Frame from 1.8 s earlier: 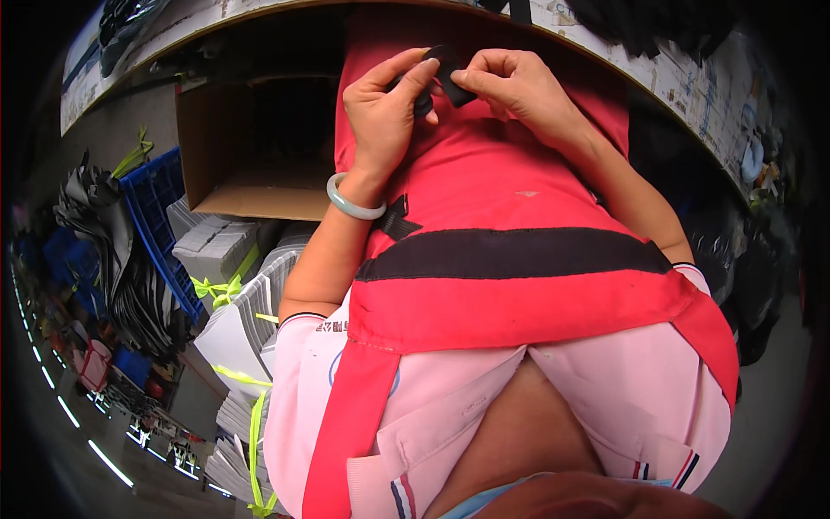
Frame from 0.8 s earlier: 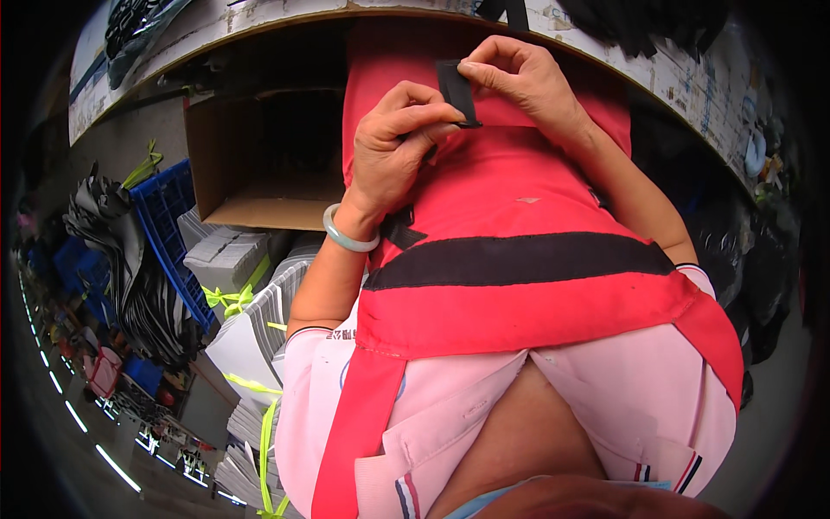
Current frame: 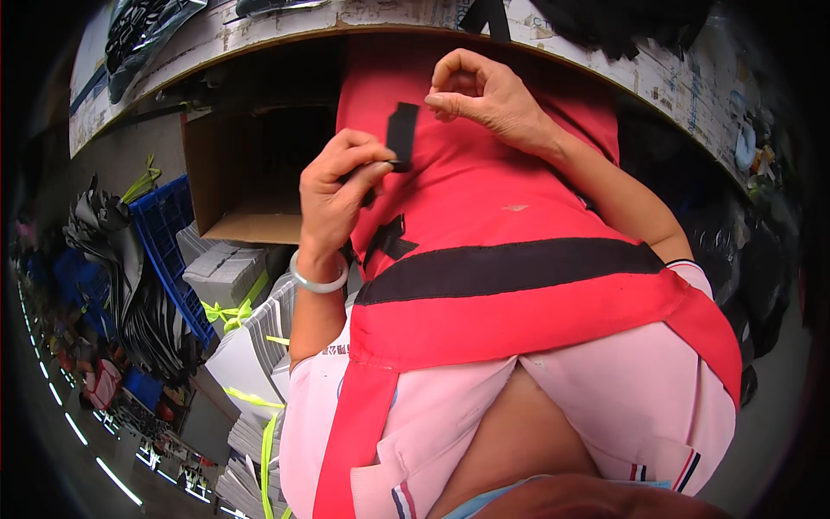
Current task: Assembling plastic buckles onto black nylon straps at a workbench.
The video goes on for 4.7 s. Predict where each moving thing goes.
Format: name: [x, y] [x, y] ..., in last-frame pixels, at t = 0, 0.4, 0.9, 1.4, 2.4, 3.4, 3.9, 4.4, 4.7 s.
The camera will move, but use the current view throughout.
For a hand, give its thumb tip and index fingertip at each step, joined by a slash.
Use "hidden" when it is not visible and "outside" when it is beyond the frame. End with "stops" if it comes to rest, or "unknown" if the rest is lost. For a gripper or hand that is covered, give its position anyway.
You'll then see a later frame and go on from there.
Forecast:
black nylon strap: [498, 19] [504, 16] [455, 103] [458, 92] [437, 91] [437, 108] [438, 112] hidden hidden
black plastic buckle: hidden [312, 153] [425, 108] [436, 113] [426, 66] [441, 115] [446, 131] hidden hidden
black nylon strap: [476, 16] [476, 16] [476, 16] [476, 16] [476, 16] [476, 16] [476, 16] [475, 15] [430, 89]
black plastic buckle: hidden hidden hidden [406, 158] [405, 120] [406, 150] [408, 166] [262, 191] [372, 110]
left hand: [376, 166]/[383, 158] [304, 145]/[300, 123] [434, 114]/[433, 111] [433, 113]/[439, 132] [413, 71]/[423, 71] [424, 122]/[430, 107] [425, 136]/[434, 124] [252, 175]/[253, 163] [370, 112]/[369, 87]
right hand: [437, 97]/[443, 86] [528, 42]/[516, 21] [450, 99]/[435, 85] [458, 99]/[435, 85] [449, 75]/[444, 65] [445, 85]/[442, 91] [447, 86]/[447, 79] [481, 36]/[470, 8] [448, 80]/[426, 68]

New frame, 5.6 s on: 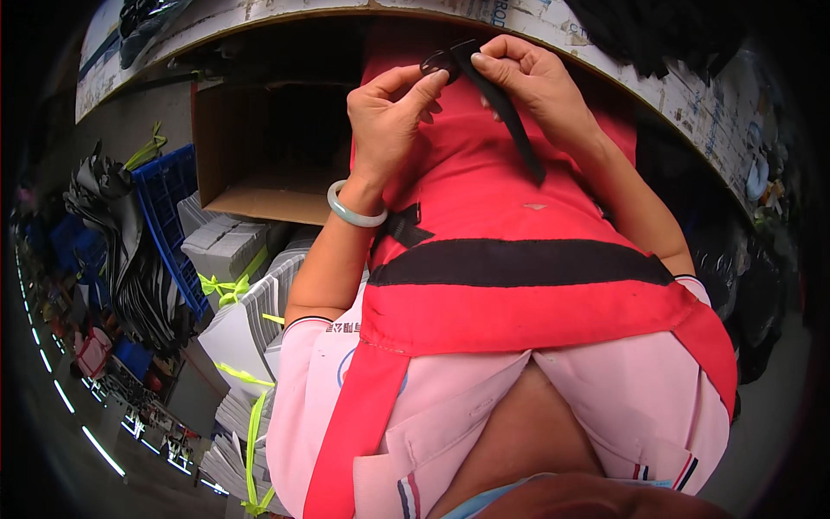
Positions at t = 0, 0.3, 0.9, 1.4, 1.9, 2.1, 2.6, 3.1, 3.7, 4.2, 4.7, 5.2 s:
black nylon strap: [501, 106] [506, 117] [490, 110] [460, 89] [459, 113] [463, 111] [393, 129] hidden hidden hidden hidden hidden
black plastic buckle: [440, 66] [451, 72] [449, 79] [439, 63] [461, 93] [466, 111] [386, 154] hidden hidden hidden hidden hidden
handful of black buckles: hidden hidden hidden hidden hidden hidden hidden hidden outside outside [458, 91] [449, 97]
black plastic buckle: hidden hidden hidden hidden hidden hidden hidden hidden hidden hidden [507, 34] [471, 51]
left hand: [440, 82]/[440, 72] [446, 87]/[443, 78] [430, 71]/[442, 69] [432, 65]/[437, 59] [443, 103]/[448, 85] [447, 120]/[456, 104] [373, 153]/[376, 136] outside unknown
right hand: [475, 63]/[471, 71] [468, 76]/[465, 87] [468, 76]/[457, 73] [470, 77]/[470, 78] [471, 78]/[462, 85] [469, 84]/[464, 89] [446, 91]/[446, 84] [449, 124]/[443, 116] [460, 117]/[451, 110] [495, 43]/[479, 41] [525, 33]/[513, 48] [580, 21]/[590, 4]

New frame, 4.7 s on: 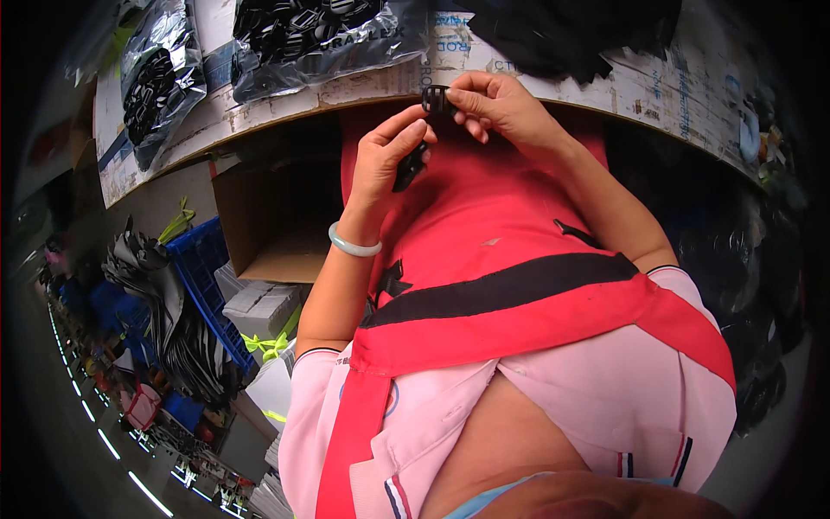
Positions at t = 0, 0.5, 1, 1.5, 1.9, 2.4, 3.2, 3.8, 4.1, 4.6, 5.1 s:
handful of black buckles: [410, 165] [407, 169] [412, 172] [414, 172] [414, 157] [412, 171] [407, 208] [351, 254] [335, 225] [402, 182] [416, 184]
black plastic buckle: [436, 100] [415, 122] [422, 116] [425, 114] [424, 117] [419, 118] [434, 171] [376, 221] hidden hidden hidden
black nylon strap: hidden [520, 44] [504, 95] [483, 159] [470, 143] [430, 127] [431, 172] [370, 197] hidden hidden hidden
left hand: [421, 127]/[429, 109] [413, 126]/[423, 132] [421, 123]/[431, 132] [426, 126]/[431, 125] [433, 137]/[424, 119] [412, 121]/[419, 115] [425, 179]/[425, 164] [365, 223]/[362, 207] [357, 217]/[337, 188] [437, 181]/[411, 137] [444, 194]/[432, 143]
right hand: [449, 95]/[447, 110] [506, 54]/[510, 31] [523, 7]/outside [449, 121]/[449, 131] [447, 107]/[437, 112] [445, 128]/[442, 120] [437, 146]/[437, 152] [411, 169]/[412, 162] [402, 182]/[401, 184] [412, 170]/[419, 174] [431, 170]/[438, 174]

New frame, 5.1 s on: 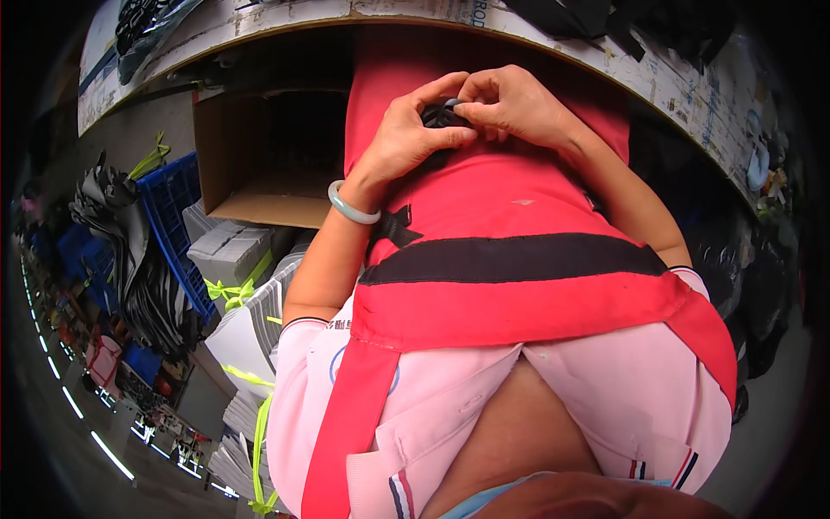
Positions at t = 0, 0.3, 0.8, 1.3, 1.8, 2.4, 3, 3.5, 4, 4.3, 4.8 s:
handful of black buckles: [440, 119] [430, 140] [430, 116] [438, 108] [419, 86] [428, 106] [427, 123] [421, 145] [265, 167] [376, 123] [440, 97]
black plastic buckle: [455, 105] [457, 108] [447, 70] [454, 48] [453, 46] [453, 53] [462, 85] [462, 117] hidden hidden hidden
black nylon strap: hidden hidden outside [512, 105] [506, 103] [472, 65] [460, 99] [462, 99] hidden hidden hidden
left hand: [471, 135]/[465, 81] [453, 109]/[456, 81] [430, 73]/[441, 82] [452, 65]/[462, 61] [454, 67]/[452, 56] [439, 59]/[449, 59] [449, 93]/[453, 79] [441, 127]/[448, 112] [257, 143]/[256, 131] [382, 97]/[380, 74] [476, 103]/[446, 21]
right hand: [462, 107]/[465, 114] [473, 89]/[472, 103] outside [477, 61]/[478, 84] [479, 54]/[475, 75] [481, 64]/[482, 58] [474, 67]/[473, 83] [470, 72]/[477, 64] [531, 1]/outside [518, 13]/outside unknown

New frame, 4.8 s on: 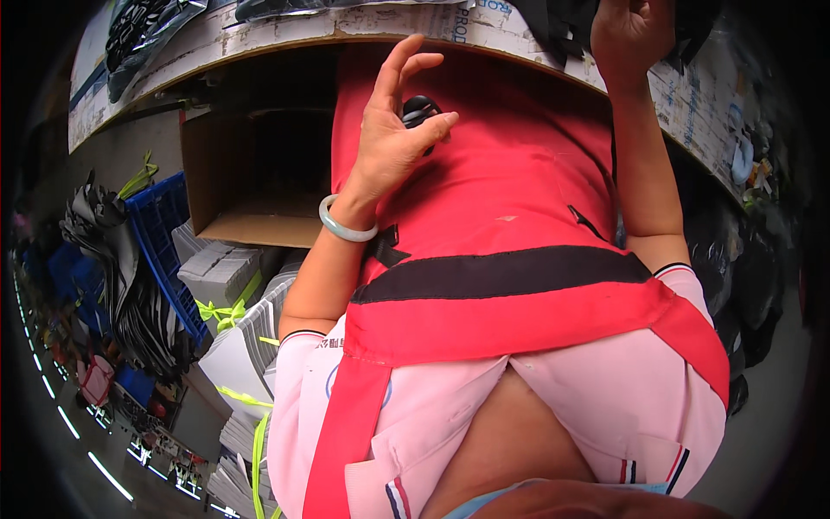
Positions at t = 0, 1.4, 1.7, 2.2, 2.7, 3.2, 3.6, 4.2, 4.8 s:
handful of black buckles: [418, 117] [396, 117] [400, 119] [397, 120] [415, 129] [409, 141] [401, 162] [261, 234] [393, 129]
black nylon strap: hidden [470, 124] [476, 119] [473, 111] [447, 95] [432, 101] [430, 117] [271, 175] hidden
black plastic buckle: hidden [428, 85] [431, 82] [436, 88] [421, 77] [433, 92] [435, 122] [276, 195] hidden
left hand: [453, 120]/[420, 41] [429, 103]/[429, 93] [424, 101]/[424, 85] [426, 104]/[429, 88] [420, 82]/[425, 82] [425, 102]/[429, 89] [420, 126]/[428, 114] [256, 195]/[257, 191] [392, 94]/[397, 69]
right hand: outside [441, 92]/[427, 68] [442, 82]/[427, 61] [448, 80]/[431, 83] [455, 87]/[445, 74] [450, 84]/[439, 87] [447, 94]/[444, 94] [438, 113]/[431, 90] outside

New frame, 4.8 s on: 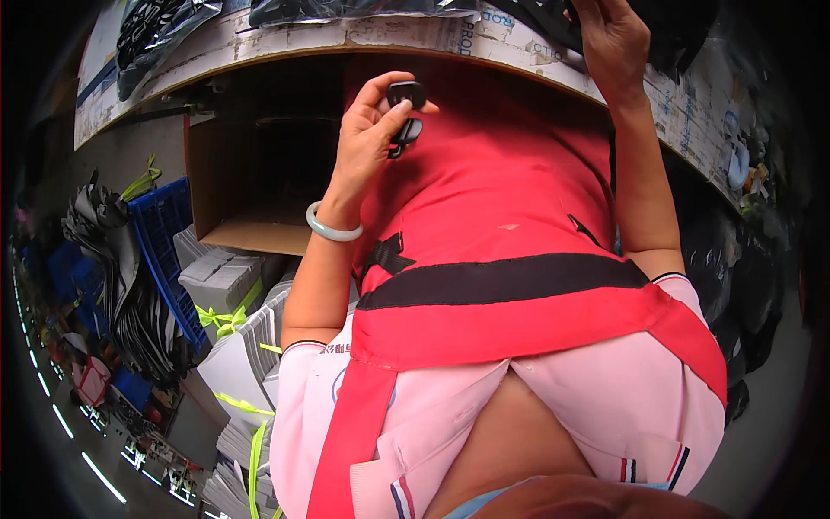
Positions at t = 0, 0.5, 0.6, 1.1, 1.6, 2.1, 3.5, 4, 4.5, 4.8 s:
handful of black buckles: [403, 135] [416, 160] [415, 158] [421, 156] [425, 151] hidden [410, 137] [407, 151] [411, 168] [403, 161]
black plastic buckle: [406, 95] [439, 126] [435, 122] [440, 115] [436, 95] [441, 102] [428, 93] [428, 113] [439, 137] [422, 124]
black nylon strap: hidden [462, 112] [465, 108] [464, 111] [489, 125] [470, 119] [431, 113] [430, 127] [434, 152] [423, 140]
left hand: [404, 101]/[409, 77] [426, 109]/[448, 116] [427, 112]/[446, 116] [442, 118]/[447, 123] [438, 113]/[446, 106] [437, 115]/[437, 97] [421, 101]/[419, 90] [424, 119]/[420, 106] [432, 143]/[433, 128] [422, 133]/[419, 117]
right hand: outside [452, 100]/[435, 89] [451, 101]/[435, 92] [452, 97]/[446, 97] [460, 88]/[458, 107] [456, 81]/[443, 88] [442, 113]/[446, 94] [446, 101]/[440, 111] [446, 124]/[447, 140] [443, 140]/[451, 151]

